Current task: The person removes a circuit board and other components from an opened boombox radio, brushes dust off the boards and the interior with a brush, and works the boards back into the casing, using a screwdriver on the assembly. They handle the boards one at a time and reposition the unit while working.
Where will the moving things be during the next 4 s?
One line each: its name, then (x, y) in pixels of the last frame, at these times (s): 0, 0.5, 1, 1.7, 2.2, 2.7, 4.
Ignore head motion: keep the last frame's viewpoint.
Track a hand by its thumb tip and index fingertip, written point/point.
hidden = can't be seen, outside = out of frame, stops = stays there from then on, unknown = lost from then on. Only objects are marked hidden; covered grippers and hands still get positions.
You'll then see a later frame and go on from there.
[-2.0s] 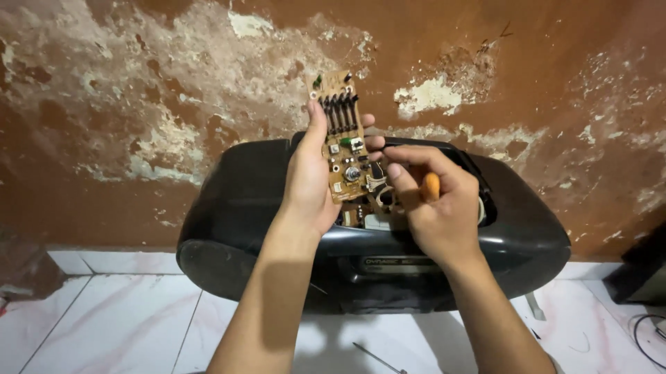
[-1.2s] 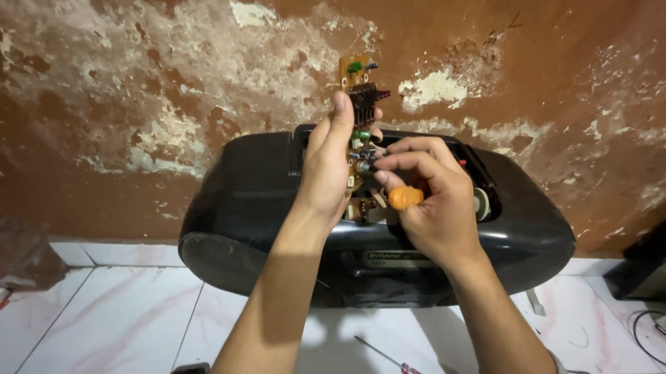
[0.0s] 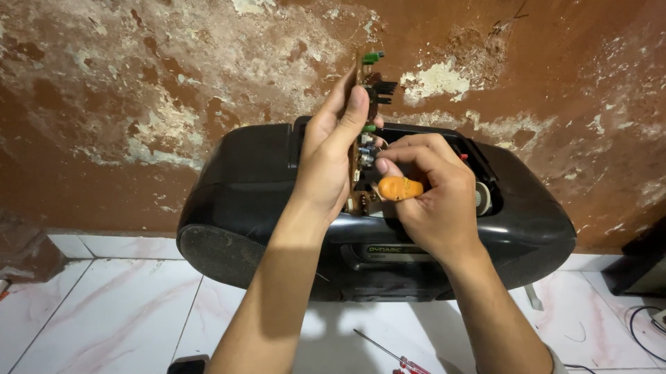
small brown circuit board with sliders: (364, 123) (371, 128) (371, 128) (362, 127) (378, 132) (396, 126) (401, 125)
orange-handled paintbrush: (403, 188) (397, 193) (403, 190) (408, 192) (418, 185) (418, 180) (437, 170)
left hand: (362, 97)/(373, 64) (370, 104)/(373, 64) (367, 100)/(376, 63) (336, 92)/(381, 99) (356, 99)/(401, 111) (390, 117)/(407, 82) (395, 121)/(408, 83)
right hand: (383, 167)/(381, 158) (380, 173)/(379, 163) (381, 171)/(383, 166) (383, 166)/(385, 165) (390, 161)/(395, 150) (397, 159)/(400, 159) (402, 159)/(398, 160)

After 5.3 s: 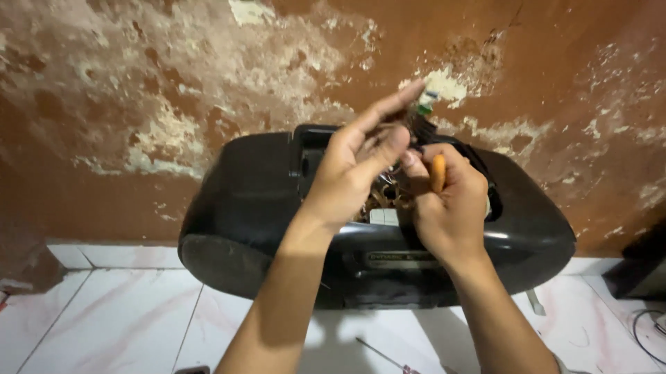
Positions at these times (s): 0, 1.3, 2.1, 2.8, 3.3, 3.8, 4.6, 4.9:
small brown circuit board with sliders: (414, 127) (367, 138) (384, 145) (389, 145) (393, 146) (393, 149) (357, 137) (349, 131)
orange-handled paintbrush: (438, 175) (462, 164) (435, 171) (422, 184) (418, 191) (409, 200) (435, 181) (452, 172)
left hand: (408, 139)/(417, 90) (340, 102)/(380, 109) (374, 108)/(397, 105) (379, 113)/(409, 123) (381, 118)/(409, 126) (381, 120)/(407, 124) (314, 96)/(368, 84) (347, 108)/(354, 75)
right hand: (407, 161)/(411, 172) (422, 144)/(420, 141) (402, 150)/(404, 142) (388, 161)/(403, 145) (391, 167)/(408, 139) (390, 177)/(403, 135) (406, 161)/(430, 122) (417, 158)/(429, 125)

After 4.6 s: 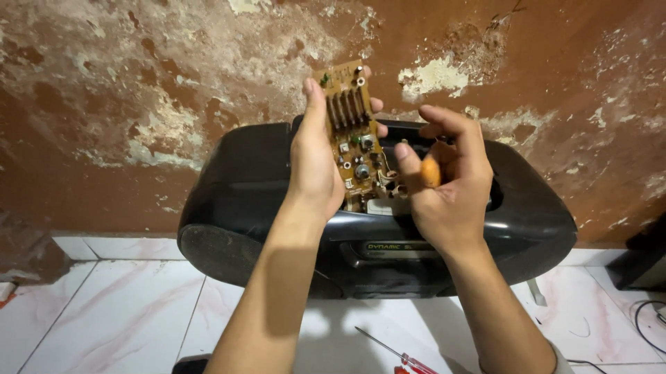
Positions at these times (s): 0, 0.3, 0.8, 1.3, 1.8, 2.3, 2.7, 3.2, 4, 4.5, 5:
small brown circuit board with sliders: (351, 129) (342, 123) (370, 112) (396, 110) (392, 117) (395, 130) (395, 140) (395, 140) (402, 142) stops
orange-handled paintbrush: (431, 173) (448, 164) (481, 144) (499, 133) (493, 134) (493, 142) stops
left hand: (305, 87)/(362, 75) (339, 99)/(348, 65) (336, 87)/(359, 54) (379, 113)/(368, 94) (371, 115)/(361, 92) (380, 123)/(367, 103) (376, 128)/(365, 105) (428, 181)/(367, 61) (192, 82)/(303, 8) (179, 105)/(306, 10) (236, 97)/(327, 38)
right hand: (401, 153)/(425, 113) (412, 150)/(425, 116) (431, 132)/(457, 91) (446, 118)/(443, 108) (445, 116)/(444, 107) (451, 122)/(457, 104) (442, 133)/(454, 110) (443, 138)/(448, 111) stops

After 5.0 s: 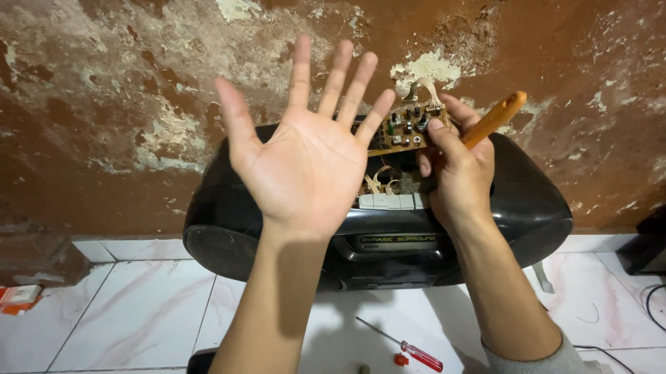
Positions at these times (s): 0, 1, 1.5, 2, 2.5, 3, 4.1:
small brown circuit board with sliders: (395, 131) (393, 123) (392, 127) (389, 131) (387, 132) (386, 134) (383, 125)
orange-handled paintbrush: (483, 129) (478, 126) (475, 126) (477, 128) (475, 129) (471, 132) (462, 134)
left hand: (220, 96)/(311, 33) (369, 120)/(345, 103) (383, 128)/(348, 109) (388, 140)/(365, 115) (385, 144)/(368, 113) (384, 148)/(366, 122) (379, 135)/(366, 108)
right hand: (437, 126)/(444, 98) (432, 121)/(449, 93) (428, 121)/(444, 97) (429, 125)/(443, 102) (431, 127)/(446, 100) (422, 131)/(442, 102) (415, 136)/(435, 99)

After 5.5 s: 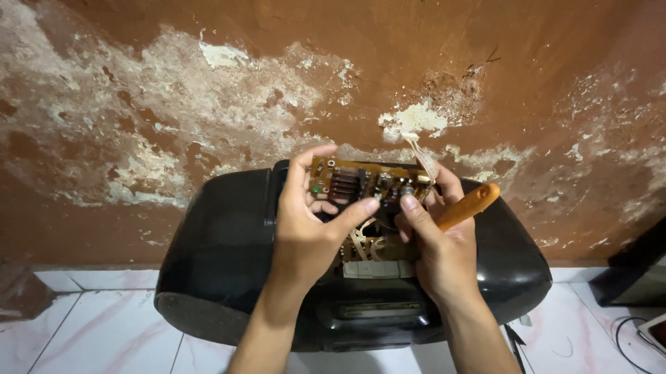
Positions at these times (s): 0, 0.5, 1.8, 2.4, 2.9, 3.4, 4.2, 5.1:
small brown circuit board with sliders: (369, 184) (311, 183) outside hidden hidden hidden hidden hidden
orange-handled paintbrush: (458, 212) (535, 248) (497, 213) (450, 217) (482, 194) (568, 184) (564, 180) (562, 175)
left hand: (372, 209)/(338, 150) (315, 201)/(249, 143) outside/(220, 360) (403, 173)/(403, 153) (422, 207)/(425, 191) (438, 225)/(438, 215) (424, 215)/(447, 238) (430, 216)/(460, 237)
right hand: (407, 205)/(422, 164) (580, 209)/(530, 168) (469, 215)/(466, 201) (447, 231)/(442, 227) (461, 209)/(453, 189) (544, 165)/(515, 174) (539, 164)/(511, 175) (528, 162)/(507, 173)

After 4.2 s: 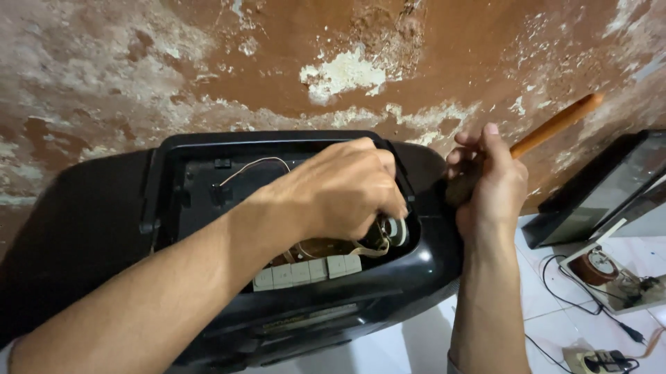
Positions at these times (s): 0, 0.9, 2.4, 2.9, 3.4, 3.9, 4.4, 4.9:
orange-handled paintbrush: (528, 143) (526, 136) (421, 180) (420, 178) (416, 178) (414, 201) stops
left hand: (368, 194)/(396, 221) (376, 195)/(411, 219) (324, 152)/(323, 130) (322, 155)/(323, 133) stops
right hand: (500, 124)/(468, 139) (489, 122)/(464, 137) (392, 215)/(405, 202) (394, 219)/(405, 203) (394, 221)/(406, 201) (399, 225)/(401, 212) (396, 225)/(399, 214) (397, 239)/(396, 210)

